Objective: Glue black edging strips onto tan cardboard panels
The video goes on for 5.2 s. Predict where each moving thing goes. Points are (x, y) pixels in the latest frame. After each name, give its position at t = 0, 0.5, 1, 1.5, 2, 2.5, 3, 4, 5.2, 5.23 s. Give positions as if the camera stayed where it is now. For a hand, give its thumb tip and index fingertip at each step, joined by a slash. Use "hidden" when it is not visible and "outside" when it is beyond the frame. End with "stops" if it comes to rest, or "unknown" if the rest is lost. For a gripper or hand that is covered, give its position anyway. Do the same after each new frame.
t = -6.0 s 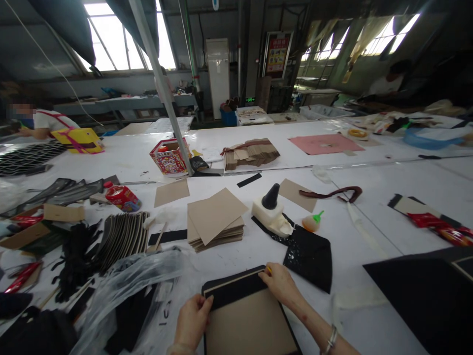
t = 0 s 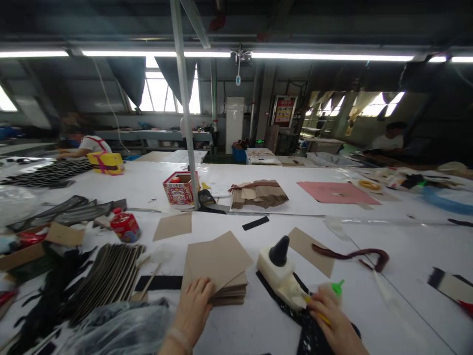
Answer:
yellow-handled glue brush: (313, 308) (290, 285) (267, 262) (197, 262) (209, 233) (236, 229) (261, 269) (326, 321) (340, 349) outside
left hand: (204, 305)/(215, 288) (193, 298)/(203, 296) (209, 314)/(216, 284) (213, 298)/(214, 285) unknown

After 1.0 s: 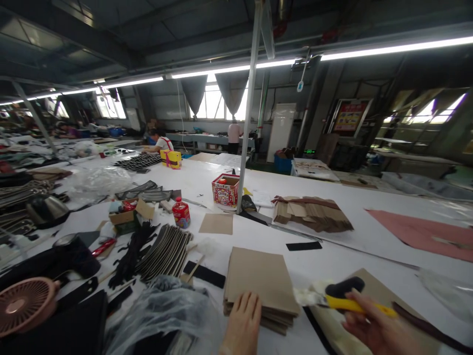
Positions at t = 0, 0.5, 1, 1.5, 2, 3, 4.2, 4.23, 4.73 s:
yellow-handled glue brush: (336, 303) (249, 269) (259, 242) (292, 248) (333, 309) outside outside outside outside
tan cardboard panel: (259, 279) (259, 279) (259, 279) (259, 279) (259, 279) (265, 283) (270, 284) (271, 284) (273, 281)
left hand: (254, 329)/(262, 300) (260, 314)/(260, 300) unknown
right hand: (354, 295)/(349, 299) (250, 253)/(253, 258) (262, 231)/(264, 236) (290, 238)/(293, 246) (333, 289)/(337, 307) outside outside outside (316, 319)/(314, 313)

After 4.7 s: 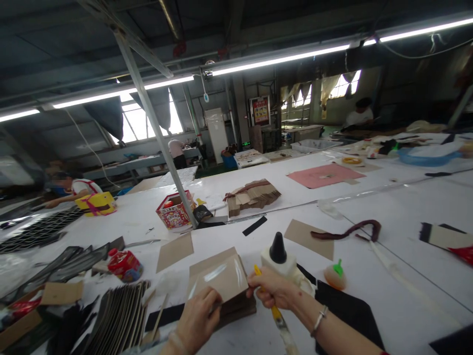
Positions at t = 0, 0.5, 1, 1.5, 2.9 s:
yellow-handled glue brush: (275, 311) (259, 305) (252, 309) (248, 307) (247, 310)
tan cardboard panel: (218, 278) (212, 279) (209, 279) stops
left hand: (214, 308)/(221, 307) (217, 314)/(222, 298) (223, 306)/(220, 294) (220, 301)/(218, 292) (202, 287)/(208, 290)
right hand: (251, 286)/(250, 282) (241, 286)/(242, 278) (236, 285)/(239, 280) (230, 281)/(233, 282) (227, 278)/(228, 285)

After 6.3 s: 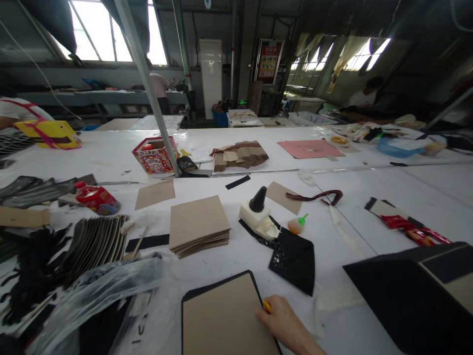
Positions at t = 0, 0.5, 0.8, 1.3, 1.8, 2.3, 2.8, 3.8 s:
yellow-handled glue brush: (268, 308) (268, 307) (268, 308) (281, 327) (276, 354) stops
tan cardboard panel: (225, 320) (224, 322) (228, 326) (225, 332) (227, 330) stops
right hand: (263, 310)/(267, 321) (262, 309)/(266, 322) (260, 306)/(266, 320) (259, 325)/(248, 319) outside/(238, 342) outside/(236, 344) outside/(237, 345) outside/(237, 342)

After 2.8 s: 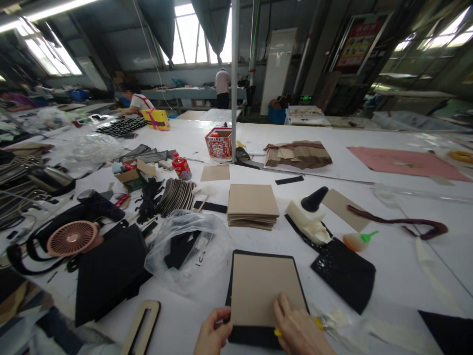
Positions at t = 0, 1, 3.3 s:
yellow-handled glue brush: (310, 324) (307, 325) (306, 257)
left hand: (230, 323)/(231, 312) (236, 324)/(236, 316) (229, 301)/(239, 277)
right hand: (290, 333)/(274, 301) (287, 328)/(273, 301) (302, 255)/(305, 265)

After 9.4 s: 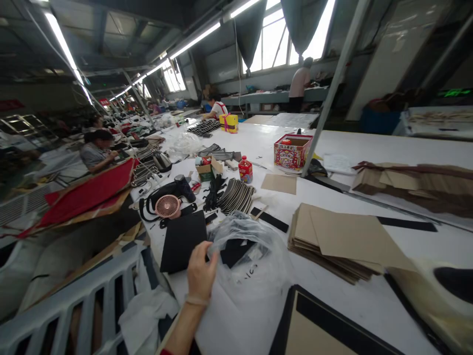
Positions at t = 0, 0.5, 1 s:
left hand: (216, 255)/(213, 247) (180, 260)/(183, 255) unknown

